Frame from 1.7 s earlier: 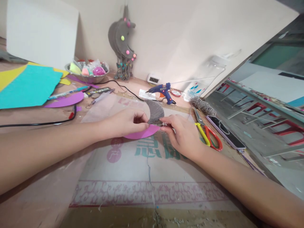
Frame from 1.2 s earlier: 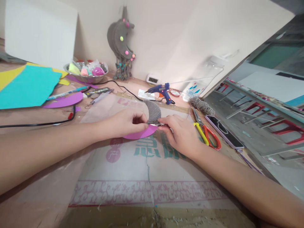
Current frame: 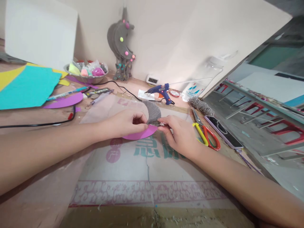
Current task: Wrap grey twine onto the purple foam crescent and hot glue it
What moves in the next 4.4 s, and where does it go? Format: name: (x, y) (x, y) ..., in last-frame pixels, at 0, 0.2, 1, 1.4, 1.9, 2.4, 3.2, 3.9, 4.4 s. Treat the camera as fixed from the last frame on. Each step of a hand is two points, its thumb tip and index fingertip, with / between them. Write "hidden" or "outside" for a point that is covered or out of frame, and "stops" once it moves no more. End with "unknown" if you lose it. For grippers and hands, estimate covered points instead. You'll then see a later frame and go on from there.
small metal thread snips: (160, 125) (159, 125) (160, 125) (158, 125) (170, 122) (170, 126) (171, 125) (171, 125) (169, 121)
right hand: (159, 127)/(158, 123) (159, 128)/(158, 123) (159, 128)/(158, 123) (158, 128)/(158, 124) (160, 123)/(165, 122) (158, 124)/(160, 130) (159, 123)/(163, 129) (159, 122)/(164, 129) (160, 120)/(165, 129)

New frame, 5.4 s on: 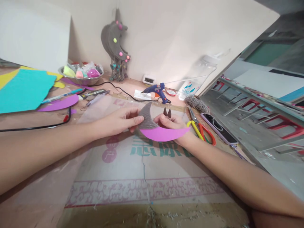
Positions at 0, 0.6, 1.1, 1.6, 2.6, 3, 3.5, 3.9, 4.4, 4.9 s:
purple foam crescent with grey twine: (148, 129) (143, 129) (142, 128) (141, 126) stops
small metal thread snips: (167, 116) (161, 127) (162, 129) (159, 122) (156, 124) stops
left hand: (147, 119)/(146, 123) (148, 124)/(145, 129) (146, 127)/(145, 128) (145, 122)/(149, 120) (144, 121)/(149, 120) (145, 122)/(150, 120) (144, 122)/(150, 120) (145, 122)/(151, 119) stops
right hand: (159, 116)/(154, 124) (150, 128)/(151, 131) (150, 129)/(149, 131) (160, 125)/(155, 118) (156, 128)/(153, 121) stops

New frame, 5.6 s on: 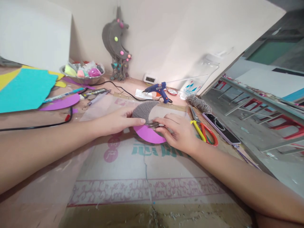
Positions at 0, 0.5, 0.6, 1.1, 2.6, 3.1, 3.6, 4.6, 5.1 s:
small metal thread snips: (156, 125) (158, 125) (162, 123) (156, 125) (164, 127) (166, 124) (164, 129) (157, 125) (156, 124)
left hand: (148, 122)/(155, 116) (148, 123)/(155, 117) (148, 123)/(155, 118) (148, 122)/(154, 119) (149, 127)/(146, 129) (148, 125)/(151, 124) (148, 126)/(148, 127) (146, 122)/(150, 122) (146, 122)/(146, 125)
right hand: (157, 129)/(154, 123) (158, 128)/(154, 123) (159, 127)/(156, 121) (156, 128)/(154, 122) (149, 128)/(152, 127) (155, 122)/(155, 128) (151, 130)/(149, 131) (158, 128)/(154, 121) (157, 128)/(153, 122)

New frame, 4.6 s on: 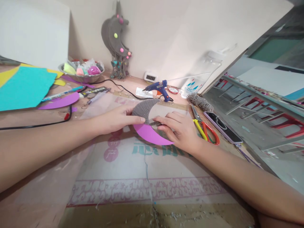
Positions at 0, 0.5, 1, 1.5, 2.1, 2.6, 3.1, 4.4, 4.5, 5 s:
small metal thread snips: (158, 124) (157, 123) (157, 123) (158, 124) (158, 124) (157, 125) (157, 125) (167, 106) (156, 110) (163, 109)
left hand: (146, 121)/(150, 121) (147, 121)/(147, 124) (148, 122)/(148, 124) (147, 122)/(148, 124) (147, 122)/(148, 124) (147, 122)/(147, 125) (147, 122)/(148, 124) (139, 117)/(138, 116) (139, 118)/(136, 117) (141, 123)/(146, 117)
right hand: (159, 127)/(154, 120) (158, 127)/(154, 120) (158, 127)/(154, 121) (158, 127)/(155, 121) (158, 127)/(155, 122) (157, 128)/(154, 122) (157, 128)/(154, 122) (161, 112)/(162, 102) (162, 110)/(163, 98) (146, 125)/(148, 130)

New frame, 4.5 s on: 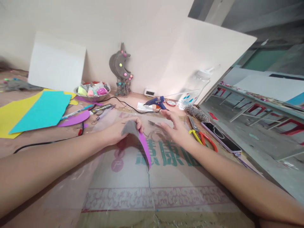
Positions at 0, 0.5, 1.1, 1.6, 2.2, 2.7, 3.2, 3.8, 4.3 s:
purple foam crescent with grey twine: (139, 134) (142, 139) (147, 128) (150, 127) (142, 109) (137, 108) (136, 104) (114, 59) (119, 57)
small metal thread snips: (155, 124) (159, 124) (159, 124) (159, 124) (159, 124) (159, 124) (159, 124) (158, 122) (168, 113)
left hand: (141, 132)/(138, 131) (142, 136)/(146, 131) (145, 123)/(139, 132) (149, 124)/(149, 131) (137, 102)/(135, 110) (133, 103)/(132, 111) (130, 97)/(131, 105) (99, 52)/(114, 66) (100, 43)/(118, 62)
right hand: (160, 124)/(161, 113) (146, 137)/(149, 142) (159, 125)/(161, 130) (156, 139)/(155, 132) (172, 115)/(170, 105) (150, 151)/(141, 132) (166, 136)/(164, 129) (163, 125)/(159, 119) (170, 114)/(167, 112)

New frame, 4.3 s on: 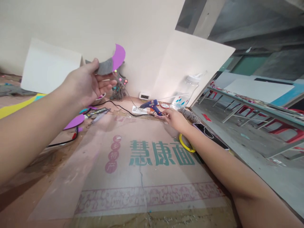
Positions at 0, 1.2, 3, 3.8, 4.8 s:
purple foam crescent with grey twine: (113, 64) (131, 112) (145, 129) (145, 143) (145, 143)
blue hot glue gun: (152, 104) (152, 104) (151, 103) (161, 100) (162, 105)
small white paper sheet: (139, 110) (139, 110) (139, 110) (141, 109) (138, 104)
left hand: (95, 52)/(112, 68) (124, 107)/(126, 115) (138, 122)/(134, 128) (136, 107)/(135, 107) (138, 108)/(136, 102)
right hand: (162, 116)/(161, 114) (163, 158)/(152, 142) (151, 110)/(152, 108) (159, 107)/(160, 107) (162, 110)/(164, 109)

